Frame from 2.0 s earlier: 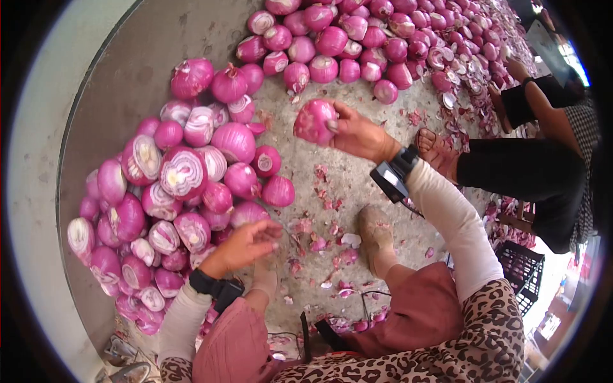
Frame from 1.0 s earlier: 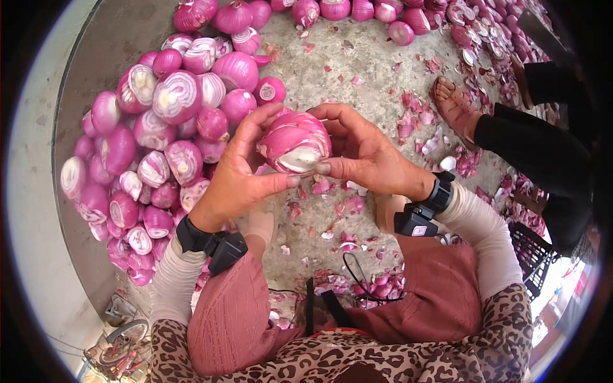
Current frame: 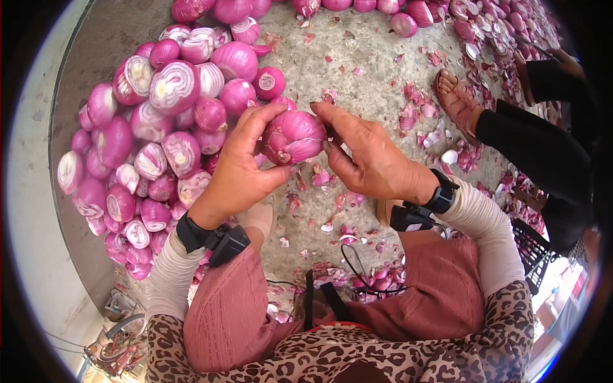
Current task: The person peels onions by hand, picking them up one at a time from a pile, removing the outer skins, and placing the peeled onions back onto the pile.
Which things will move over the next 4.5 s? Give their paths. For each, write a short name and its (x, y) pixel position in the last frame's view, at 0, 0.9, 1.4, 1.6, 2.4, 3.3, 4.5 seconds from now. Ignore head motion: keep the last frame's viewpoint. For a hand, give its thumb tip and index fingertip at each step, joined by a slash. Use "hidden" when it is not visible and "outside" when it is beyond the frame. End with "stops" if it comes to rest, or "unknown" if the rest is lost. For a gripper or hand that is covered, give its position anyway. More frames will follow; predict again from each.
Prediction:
red onion with a cut white patch: (293, 137) (312, 128) (316, 134) (315, 136) (317, 136) (319, 135) (323, 140)
left hand: (286, 167)/(284, 104) (296, 160)/(288, 111) (293, 146)/(296, 115) (292, 146)/(296, 116) (295, 152)/(298, 119) (289, 152)/(286, 143) (297, 148)/(288, 145)
right hand: (329, 148)/(319, 104) (333, 151)/(320, 96) (330, 161)/(319, 102) (327, 157)/(321, 105) (326, 159)/(323, 105) (326, 157)/(328, 106) (331, 162)/(329, 111)

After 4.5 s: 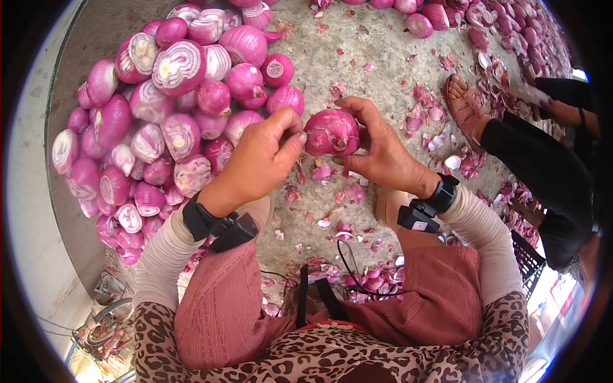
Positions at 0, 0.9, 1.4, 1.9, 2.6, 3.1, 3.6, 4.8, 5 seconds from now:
red onion with a cut white patch: (331, 133) (350, 139) (350, 130) (344, 129) (344, 118) (342, 118) (341, 110) (337, 125) (337, 135)
left hand: (305, 139)/(295, 135) (306, 166)/(306, 158) (308, 122)/(312, 119) (331, 152)/(321, 158) (310, 138)/(322, 136) (327, 136)/(322, 144) (343, 219)/(344, 214) (311, 142)/(306, 153) (314, 144)/(304, 157)
right hand: (338, 157)/(340, 104) (370, 132)/(342, 112) (372, 119)/(342, 108) (358, 120)/(335, 107) (366, 106)/(333, 106) (364, 108)/(336, 107) (363, 94)/(332, 102) (348, 129)/(344, 106) (345, 134)/(339, 120)

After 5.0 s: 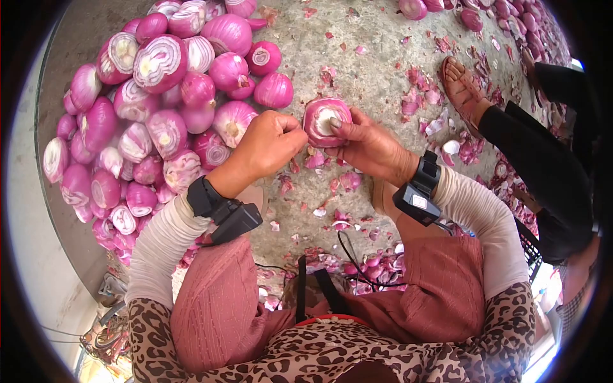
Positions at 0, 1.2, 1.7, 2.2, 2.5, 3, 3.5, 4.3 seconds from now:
red onion with a cut white patch: (327, 123) (325, 125) (325, 129) (336, 143) (344, 141) (339, 143) (333, 142) (335, 137)
left hand: (302, 133)/(293, 147) (306, 143)/(305, 105) (303, 142)/(304, 110) (285, 136)/(303, 126) (296, 148)/(312, 130) (314, 157)/(326, 147) (295, 147)/(303, 137) (332, 157)/(326, 128)
right hand: (335, 120)/(329, 106) (324, 135)/(326, 99) (323, 139)/(325, 104) (350, 142)/(325, 118) (362, 142)/(331, 114) (355, 142)/(328, 119) (341, 150)/(327, 121) (359, 127)/(327, 113)

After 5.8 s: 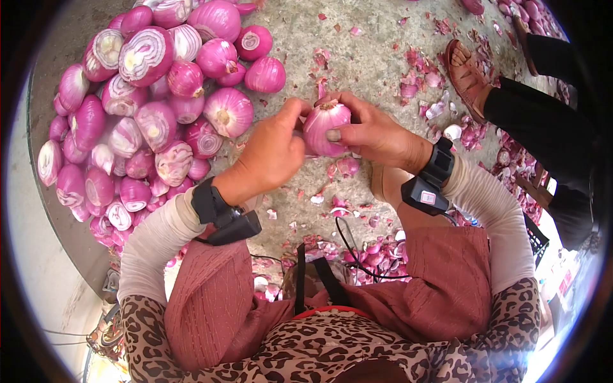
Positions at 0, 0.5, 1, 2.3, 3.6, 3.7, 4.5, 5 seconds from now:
red onion with a cut white patch: (327, 128) (333, 124) (329, 129) (334, 149) (328, 120) (330, 124) (331, 136) (339, 155)
left hand: (297, 135)/(307, 107) (295, 145)/(308, 129) (309, 132)/(313, 110) (292, 138)/(298, 124) (291, 123)/(302, 105) (290, 123)/(300, 113) (306, 142)/(317, 114) (283, 128)/(303, 111)
right hand: (327, 136)/(319, 103) (350, 109)/(327, 97) (342, 118)/(322, 103) (341, 123)/(323, 116) (339, 104)/(316, 99) (352, 98)/(317, 99) (344, 115)/(320, 113) (352, 134)/(320, 131)

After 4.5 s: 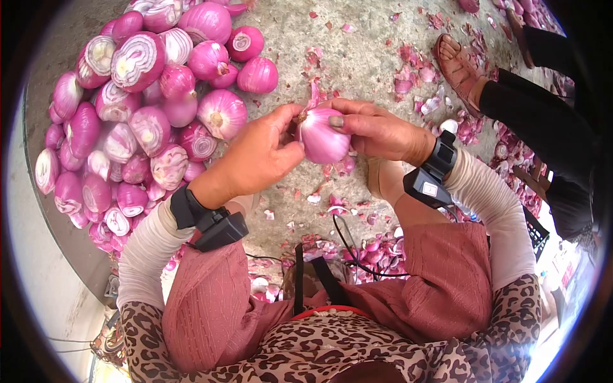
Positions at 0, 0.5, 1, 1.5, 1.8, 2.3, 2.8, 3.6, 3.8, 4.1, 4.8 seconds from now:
red onion with a cut white patch: (324, 135) (332, 154) (313, 138) (314, 127) (325, 118) (324, 112) (291, 127) (277, 141) (255, 121) (243, 102) (230, 89)
left hand: (299, 142)/(309, 113) (275, 128)/(295, 110) (303, 144)/(309, 122) (307, 153)/(306, 99) (300, 137)/(296, 106) (290, 132)/(282, 130) (298, 144)/(289, 101) (280, 155)/(278, 118) (259, 139)/(251, 100) (243, 116)/(232, 74) (231, 103)/(237, 70)
right hand: (335, 113)/(312, 112) (344, 132)/(312, 130) (327, 160)/(307, 96) (324, 153)/(307, 97) (328, 140)/(315, 91) (327, 120)/(317, 89) (306, 152)/(294, 103) (311, 149)/(296, 121) (314, 146)/(302, 124) (320, 135)/(305, 119) (327, 124)/(314, 110)

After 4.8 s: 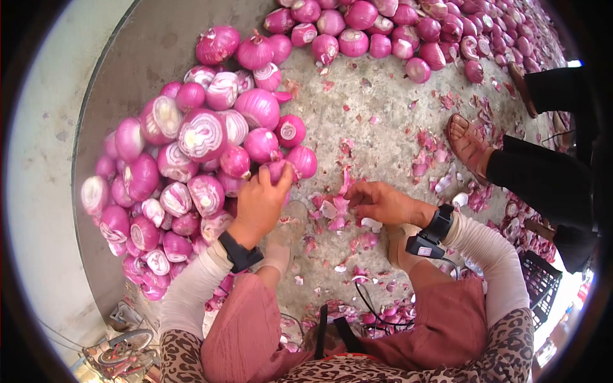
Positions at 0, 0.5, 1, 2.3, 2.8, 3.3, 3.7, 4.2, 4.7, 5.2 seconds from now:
red onion with flat sliced ends: (360, 15) (360, 15) (360, 15) (358, 15) (359, 55) (357, 127) (340, 180) (343, 201) (355, 188) (358, 191)
left hand: (281, 186)/(288, 161) (279, 187)/(289, 174) (285, 194)/(291, 175) (271, 203)/(278, 187) (272, 207)/(279, 190) (303, 199)/(301, 176) (315, 176)/(326, 167) (333, 215)/(324, 173) (324, 222)/(322, 217) (316, 209)/(322, 200)
right hand: (356, 209)/(346, 198) (374, 145)/(373, 137) (411, 73)/(413, 61) (348, 23)/(364, 1) (357, 65)/(370, 41) (385, 98)/(344, 114) (352, 201)/(340, 152) (352, 231)/(345, 169) (370, 190)/(354, 169) (388, 161)/(347, 182)

